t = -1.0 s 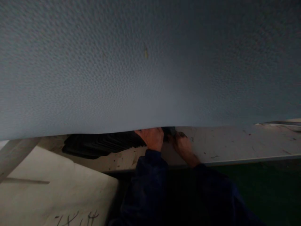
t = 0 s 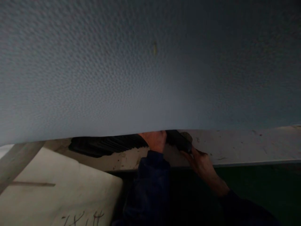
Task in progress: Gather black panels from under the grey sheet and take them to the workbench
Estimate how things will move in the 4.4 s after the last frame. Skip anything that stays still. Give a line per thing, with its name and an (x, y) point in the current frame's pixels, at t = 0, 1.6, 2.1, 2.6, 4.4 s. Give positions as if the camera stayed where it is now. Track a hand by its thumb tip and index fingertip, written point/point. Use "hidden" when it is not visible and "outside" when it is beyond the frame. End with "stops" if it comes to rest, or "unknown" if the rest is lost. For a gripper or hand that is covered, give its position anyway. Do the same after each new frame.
stack of black panels: (179, 141) (183, 151) (243, 185) (256, 185) (254, 139)
left hand: (159, 127)/(159, 123) (158, 125)/(159, 123) (197, 135)/(191, 137) unknown
right hand: (182, 152)/(186, 150) (186, 153)/(181, 145) (253, 176)/(240, 164) (283, 189)/(257, 173) (278, 148)/(273, 134)

